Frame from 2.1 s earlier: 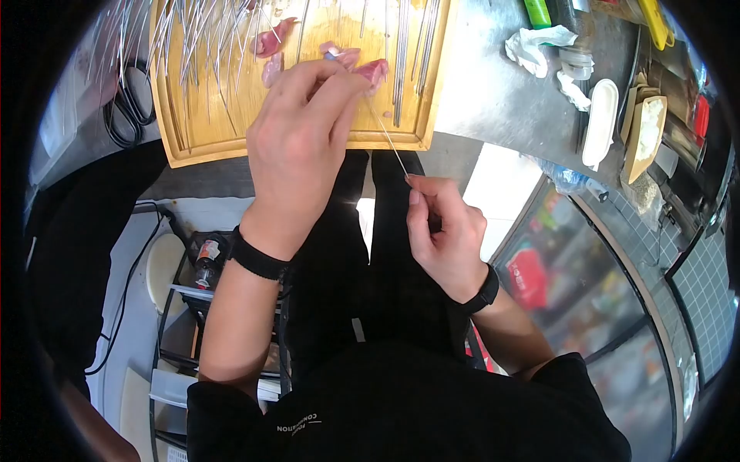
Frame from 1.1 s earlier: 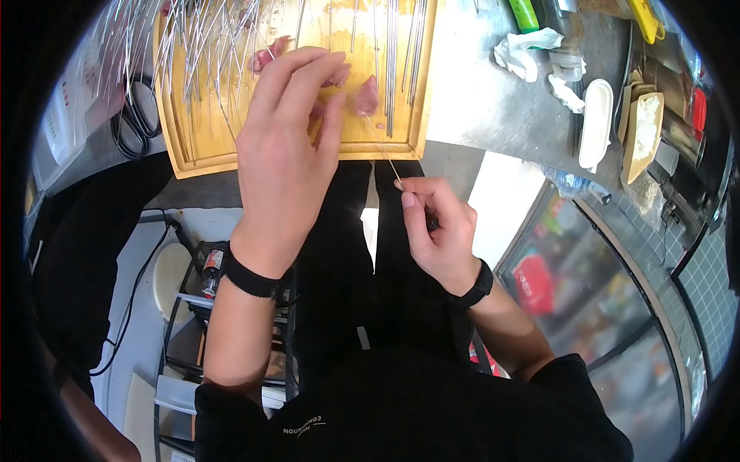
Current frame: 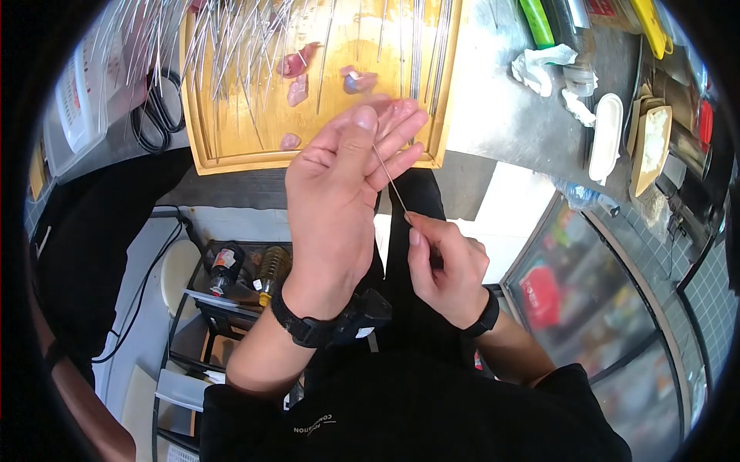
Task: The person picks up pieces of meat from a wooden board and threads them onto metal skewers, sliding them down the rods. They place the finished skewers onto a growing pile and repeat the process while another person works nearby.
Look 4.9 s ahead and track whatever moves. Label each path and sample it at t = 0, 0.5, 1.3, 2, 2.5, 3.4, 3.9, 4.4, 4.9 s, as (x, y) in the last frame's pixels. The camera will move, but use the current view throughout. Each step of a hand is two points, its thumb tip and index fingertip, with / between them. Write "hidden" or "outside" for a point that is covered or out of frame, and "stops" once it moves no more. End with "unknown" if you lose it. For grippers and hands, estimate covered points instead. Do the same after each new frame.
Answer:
thin metal skewer: (394, 189) (401, 188) (446, 167) (448, 159) (453, 162) (387, 184) (380, 175) (400, 160) (418, 169)
small pink meat piece: (390, 114) (403, 132) (441, 129) (438, 124) (444, 126) (377, 152) (374, 144) (391, 139) (407, 145)
meat piece with bluish membrane: (358, 81) (358, 81) (376, 87) (392, 89) (364, 104) (369, 113) (368, 112) (386, 114) (394, 122)
dark red meat piece: (296, 62) (296, 62) (296, 62) (296, 62) (296, 62) (296, 62) (296, 62) (305, 56) (322, 113)
left hand: (363, 110)/(390, 101) (384, 125)/(412, 123) (363, 93)/(367, 81) (388, 93)/(385, 83) (343, 136)/(365, 121) (337, 121)/(329, 120) (334, 121)/(332, 115) (298, 101)/(300, 70) (320, 117)/(319, 111)
right hand: (412, 232)/(411, 217) (414, 221)/(412, 211) (451, 201)/(452, 189) (456, 195)/(454, 186) (455, 196)/(455, 184) (404, 218)/(404, 209) (395, 210)/(397, 203) (409, 193)/(410, 184) (424, 200)/(426, 192)

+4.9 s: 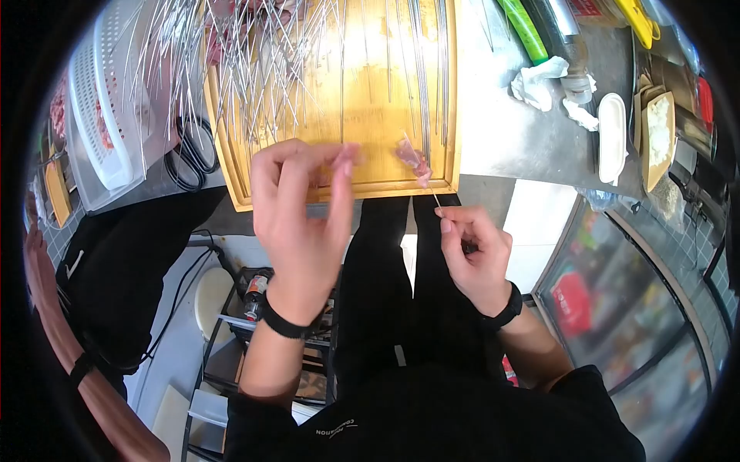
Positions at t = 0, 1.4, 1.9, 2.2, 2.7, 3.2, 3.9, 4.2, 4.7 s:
thin metal skewer: (435, 195) (474, 187) (459, 178) (461, 177) (418, 199) (411, 195) (405, 191) (402, 189) (398, 174)
small pink meat piece: (423, 173) (467, 162) (450, 153) (452, 152) (409, 176) (405, 173) (402, 171) (400, 170) (400, 162)
meat piece with bluish membrane: (409, 154) (459, 144) (438, 136) (442, 136) (409, 158) (408, 156) (405, 155) (404, 155) (407, 149)
dark red meat piece: (345, 156) (404, 148) (389, 149) (392, 132) (389, 133) (389, 132) (389, 131) (390, 131) (397, 136)
left hand: (343, 160)/(341, 156) (379, 147)/(383, 134) (371, 154)/(372, 144) (377, 142)/(373, 132) (361, 146)/(358, 137) (361, 148)/(360, 142) (361, 150)/(360, 140) (361, 149)/(362, 140) (373, 159)/(374, 150)
right hand: (443, 223)/(444, 215) (472, 214)/(473, 205) (463, 203)/(466, 196) (466, 202)/(468, 195) (437, 228)/(436, 217) (430, 224)/(430, 217) unknown

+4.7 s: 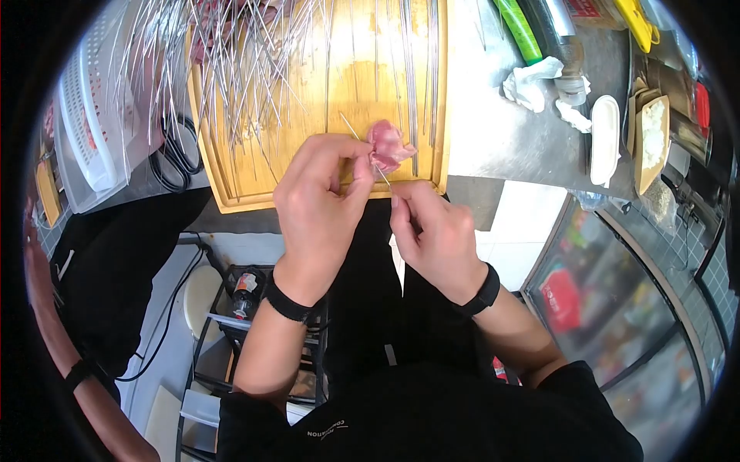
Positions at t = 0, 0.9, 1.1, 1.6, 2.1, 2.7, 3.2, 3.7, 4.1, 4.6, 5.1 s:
thin metal skewer: (383, 176) (458, 177) (460, 178) (415, 195) (425, 187) (355, 187) (382, 216) (448, 208) (440, 201) (457, 195) (477, 195)
small pink meat piece: (385, 163) (452, 160) (457, 159) (408, 180) (417, 171) (356, 163) (406, 167) (450, 172) (432, 171) (452, 166) (472, 163)
meat piece with bluish membrane: (393, 150) (446, 143) (454, 141) (412, 162) (414, 155) (361, 143) (409, 146) (451, 151) (427, 152) (449, 148) (466, 149)
dark red meat piece: (383, 136) (440, 126) (452, 122) (401, 149) (406, 141) (364, 123) (392, 145) (453, 132) (419, 134) (442, 129) (460, 133)
pale pink meat scrap: hidden (363, 148) (363, 146) (363, 140) (352, 150) hidden hidden (343, 153) stops
pink fatty meat piece: hidden hidden hidden hidden hidden hidden hidden hidden (98, 65) (59, 173) (373, 118)
left hand: (358, 160)/(359, 152) (362, 156)/(366, 142) (351, 148)/(365, 135) (347, 146)/(347, 133) (341, 156)/(345, 148) (322, 141)/(340, 96) (353, 136)/(389, 126) (60, 165)/(74, 147) (99, 68)/(99, 72) (47, 199)/(54, 184) (368, 146)/(376, 137)
right hand: (395, 204)/(401, 201) (456, 199)/(460, 195) (459, 199)/(462, 194) (428, 220)/(430, 210) (431, 210)/(432, 202) (367, 219)/(369, 199) (386, 245)/(384, 240) (440, 241)/(431, 239) (436, 233)/(431, 232) (451, 227)/(445, 223) (469, 222)/(466, 219)

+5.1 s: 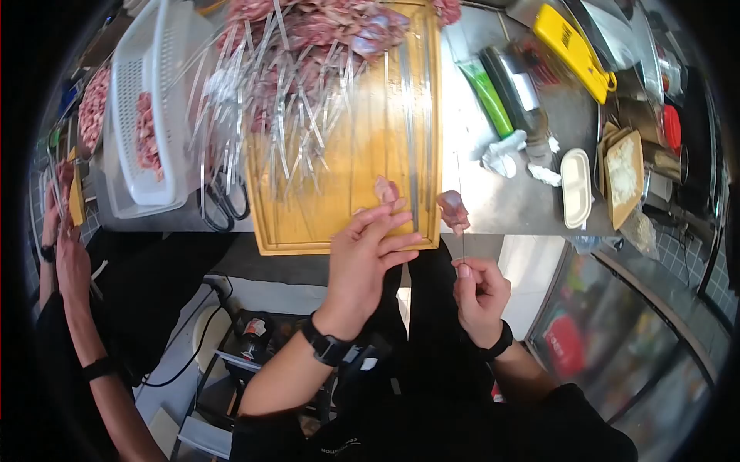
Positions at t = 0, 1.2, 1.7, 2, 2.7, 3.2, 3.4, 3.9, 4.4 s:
thin metal skewer: (464, 246) (441, 249) (409, 265) (405, 266) (405, 268) (400, 266) (395, 253) (435, 250) (389, 209)
small pink meat piece: (459, 222) (436, 229) (405, 251) (401, 250) (399, 250) (396, 247) (395, 234) (429, 229) (391, 175)
meat piece with bluish membrane: (454, 211) (434, 216) (403, 237) (401, 237) (399, 238) (397, 235) (394, 225) (426, 218) (392, 165)
dark red meat piece: (450, 200) (431, 203) (397, 224) (395, 224) (393, 225) (392, 222) (390, 215) (424, 207) (386, 154)
pink fatty meat piece: (386, 191) (378, 200) (379, 200) (381, 199) (382, 198) (381, 198) (381, 198) (426, 196) (386, 144)
left hand: (383, 212)/(388, 205) (369, 211)/(363, 194) (361, 211)/(360, 201) (360, 208)/(361, 200) (360, 209)/(364, 200) (359, 207)/(363, 198) (360, 209)/(364, 200) (335, 234)/(341, 225) (381, 222)/(391, 182)
right hand: (458, 267)/(456, 265) (441, 267)/(440, 262) (423, 288)/(424, 285) (417, 291)/(419, 288) (415, 291)/(417, 292) (407, 286)/(409, 286) (402, 273)/(406, 274) (431, 265)/(431, 265) (390, 232)/(399, 231)

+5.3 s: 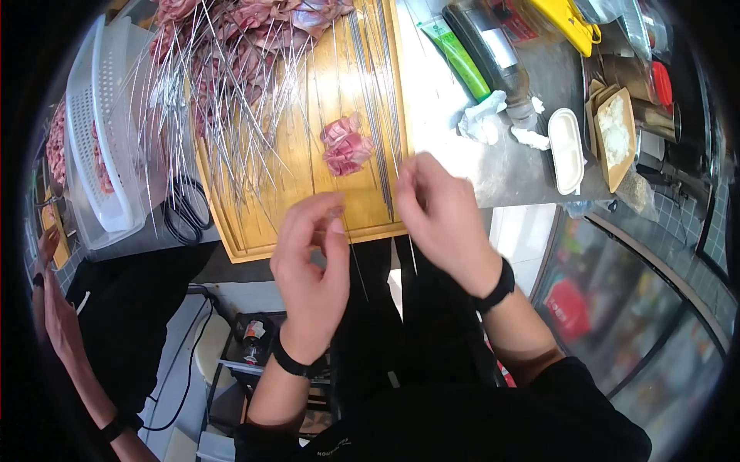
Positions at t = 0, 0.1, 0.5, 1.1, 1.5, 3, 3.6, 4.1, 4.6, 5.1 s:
thin metal skewer: (347, 237) (347, 237) (347, 237) (347, 237) (347, 237) (347, 237) (347, 237) (347, 237) (347, 237) (373, 248)
thin metal skewer: (412, 245) (412, 267) (373, 215) (428, 237) (492, 243) (384, 236) (392, 249) (392, 251) (384, 248) (379, 246)
dark red meat piece: (341, 140) (341, 140) (341, 140) (341, 140) (341, 140) (346, 149) (349, 165) (348, 165) (349, 166) (354, 163)
pink fatty meat piece: (342, 126) (342, 126) (342, 126) (342, 126) (342, 126) (342, 126) (342, 126) (342, 126) (342, 126) (346, 146)
left hand: (334, 223)/(336, 198) (359, 221)/(360, 195) (385, 223)/(392, 208) (339, 265)/(360, 246) (357, 281)/(364, 270) (344, 182)/(347, 176) (351, 197)/(352, 191) (346, 196)/(349, 191) (349, 197)/(352, 192) (346, 180)/(348, 172)
right hand: (400, 182)/(411, 181) (402, 237)/(412, 233) (395, 283)/(401, 276) (414, 268)/(410, 237) (522, 202)/(515, 183) (398, 264)/(390, 246) (413, 284)/(408, 267) (413, 288)/(406, 268) (401, 276)/(396, 263) (387, 280)/(385, 271)

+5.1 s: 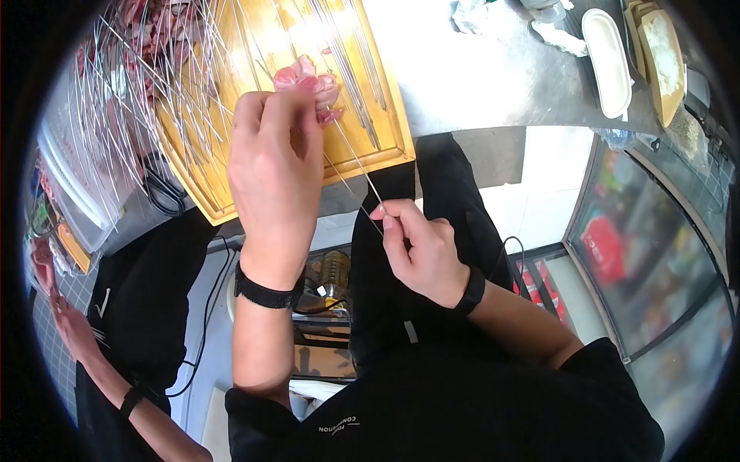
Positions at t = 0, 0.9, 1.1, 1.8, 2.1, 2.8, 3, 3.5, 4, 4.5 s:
thin metal skewer: (350, 189) (359, 189) (362, 190) (370, 188) (372, 192) (372, 195) (371, 192) (378, 185) (371, 180) (373, 189)
thin metal skewer: (370, 182) (376, 175) (382, 177) (388, 179) (390, 183) (386, 187) (388, 186) (391, 185) (386, 170) (387, 184)
dark red meat piece: (312, 85) (315, 80) (317, 79) (335, 105) (337, 96) (336, 114) (337, 113) (335, 115) hidden hidden
pink fatty meat piece: (301, 68) (300, 67) (300, 67) (321, 76) (327, 68) (322, 83) (323, 81) (327, 76) (329, 76) (327, 84)
left hand: (305, 109)/(302, 98) (325, 103)/(313, 104) (327, 105)/(316, 106) (336, 114)/(325, 97) (335, 106)/(327, 93) (327, 121)/(323, 109) (334, 120)/(327, 110) (337, 115)/(333, 99) (337, 122)/(334, 109) (327, 101)/(328, 83)
right hand: (384, 224)/(380, 213) (390, 218)/(387, 208) (397, 221)/(393, 210) (402, 220)/(397, 210) (405, 223)/(399, 215) (403, 229)/(399, 219) (403, 228)/(399, 218) (405, 232)/(400, 220) (400, 213)/(395, 201) (401, 223)/(393, 215)

